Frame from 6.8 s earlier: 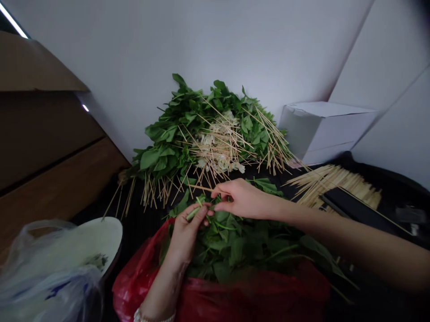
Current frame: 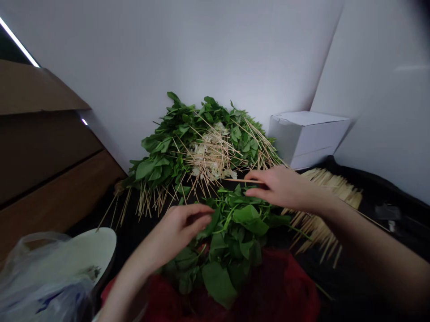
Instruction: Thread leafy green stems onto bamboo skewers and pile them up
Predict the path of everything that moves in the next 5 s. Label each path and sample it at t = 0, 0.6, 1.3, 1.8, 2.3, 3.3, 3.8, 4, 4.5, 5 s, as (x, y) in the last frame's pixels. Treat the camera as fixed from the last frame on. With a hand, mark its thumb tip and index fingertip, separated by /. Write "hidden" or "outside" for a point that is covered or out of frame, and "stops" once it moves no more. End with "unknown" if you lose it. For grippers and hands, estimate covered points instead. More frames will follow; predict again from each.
bamboo skewer: (254, 182) (243, 195) (237, 189) (227, 201) (226, 202) (224, 206) (249, 177) (260, 166) (258, 169) (256, 173)
long stem with broad leaves: hidden (213, 207) (185, 235) (190, 234) (187, 236) (187, 238) (227, 215) (282, 210) (282, 217) (281, 222)
right hand: (249, 191)/(249, 184) (236, 197)/(236, 191) (243, 193)/(238, 190) (241, 203)/(228, 197) (239, 203)/(228, 199) (238, 210)/(227, 204) (257, 186)/(251, 187) (265, 176)/(259, 176) (262, 179)/(257, 183) (260, 181)/(255, 186)

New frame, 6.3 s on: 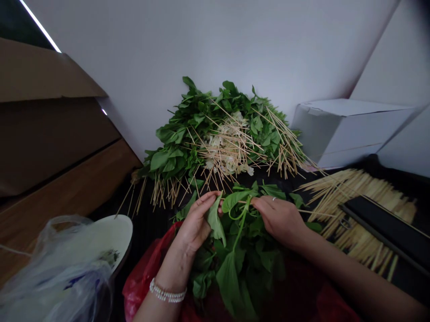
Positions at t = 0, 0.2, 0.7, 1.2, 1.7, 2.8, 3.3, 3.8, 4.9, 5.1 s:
bamboo skewer: (245, 203) (244, 203) (244, 203) (243, 202) (244, 202) (244, 205) (246, 205) (247, 206) (283, 177) (286, 175)
long stem with broad leaves: (235, 245) (235, 245) (232, 246) (232, 244) (231, 243) (230, 244) (228, 243) (228, 245) (271, 240) (274, 232)
pale green leaf: (216, 220) (218, 227) (211, 225) (216, 225) (216, 225) (215, 226) (219, 224) (223, 231) (204, 249) (95, 269)
left hand: (219, 197)/(219, 194) (225, 203)/(224, 197) (221, 200)/(218, 192) (219, 198)/(218, 194) (218, 198)/(216, 194) (222, 201)/(218, 199) (221, 201)/(218, 197) (239, 212)/(234, 207) (213, 223)/(216, 213) (133, 197)/(169, 200)
right hand: (262, 206)/(252, 207) (261, 206)/(252, 206) (261, 208)/(250, 206) (260, 207)/(250, 205) (261, 207)/(249, 204) (260, 210)/(249, 206) (260, 211)/(249, 207) (256, 213)/(246, 211) (289, 187)/(282, 193) (292, 182)/(286, 191)

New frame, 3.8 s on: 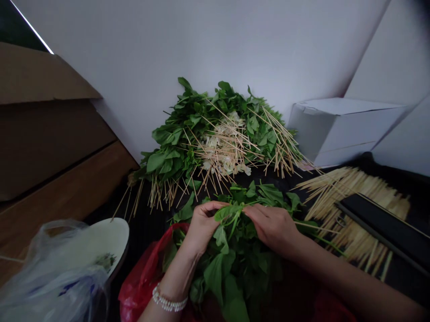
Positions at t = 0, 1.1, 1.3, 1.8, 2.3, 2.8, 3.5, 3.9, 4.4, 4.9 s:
bamboo skewer: (245, 207) (279, 176) (282, 175) (284, 175) (273, 199) (259, 204) (250, 203) (242, 205) stops
long stem with broad leaves: (226, 246) (268, 240) (271, 232) (263, 218) (256, 256) (243, 253) (233, 250) (223, 241) stops
pale green leaf: (220, 233) (200, 251) (87, 275) hidden hidden hidden hidden hidden hidden hidden
small leafy sprig: hidden hidden hidden hidden (211, 207) (216, 221) (211, 212) stops
left hand: (236, 212)/(231, 208) (209, 225)/(213, 215) (127, 200)/(164, 202) (223, 216)/(221, 215) (210, 196)/(207, 189) (226, 228)/(230, 222) (213, 199)/(212, 194) (214, 199)/(214, 194) (215, 201)/(213, 197) (216, 201)/(212, 198)
right hand: (253, 214)/(243, 212) (285, 186)/(279, 193) (288, 182)/(283, 191) (290, 178)/(284, 184) (276, 197)/(265, 198) (270, 203)/(259, 201) (269, 208)/(257, 207) (257, 210)/(246, 206) stops

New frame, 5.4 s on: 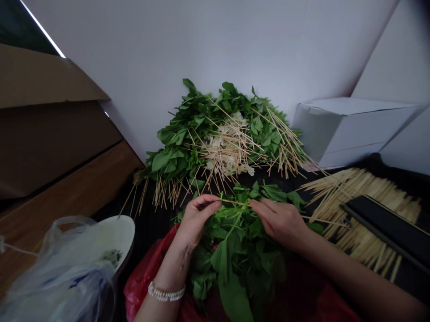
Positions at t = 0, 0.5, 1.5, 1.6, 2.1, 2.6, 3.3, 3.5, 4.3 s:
bamboo skewer: (246, 205) (253, 203) (258, 212) (258, 213) (248, 205) stops
long stem with broad leaves: (226, 239) (230, 237) (272, 270) (252, 270) (233, 249) stops
small leafy sprig: (219, 216) (248, 219) (284, 225) (264, 228) (238, 214) (235, 210) stops
thin green stalk: hidden hidden (213, 203) (207, 212) (217, 207) stops
left hand: (222, 204)/(218, 201) (224, 201)/(227, 199) (217, 196)/(215, 197) (207, 190)/(213, 199) (223, 205)/(220, 188) (222, 200)/(223, 195) (220, 200)/(219, 200) stops
right hand: (260, 210)/(249, 205) (270, 207)/(258, 207) (274, 204)/(266, 206) (270, 212)/(261, 213) (261, 210)/(251, 204) stops

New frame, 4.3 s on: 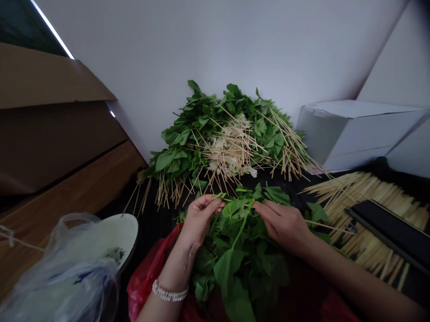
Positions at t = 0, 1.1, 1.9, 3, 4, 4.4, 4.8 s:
bamboo skewer: (251, 207) (249, 207) (257, 201) hidden hidden hidden (267, 185)
long stem with broad leaves: (233, 248) (232, 250) (230, 236) (249, 184) (247, 191) (258, 190) (268, 254)
small leafy sprig: (236, 210) (234, 213) (243, 211) (284, 171) (283, 175) (294, 170) (274, 200)
thin green stalk: (218, 206) (224, 209) (234, 202) (279, 158) (274, 163) (294, 157) (260, 203)
green stem with small leaves: hidden hidden hidden hidden hidden (231, 230) (216, 202)
left hand: (223, 200)/(219, 200) (226, 202)/(225, 200) (229, 205)/(226, 206) (208, 193)/(213, 195) (275, 262)/(273, 260) (246, 217)/(242, 217) (218, 194)/(221, 185)
right hand: (265, 212)/(252, 206) (263, 214)/(252, 209) (272, 209)/(258, 204) (303, 181)/(294, 184) (299, 184)/(290, 187) (314, 178)/(299, 188) (285, 198)/(280, 202)

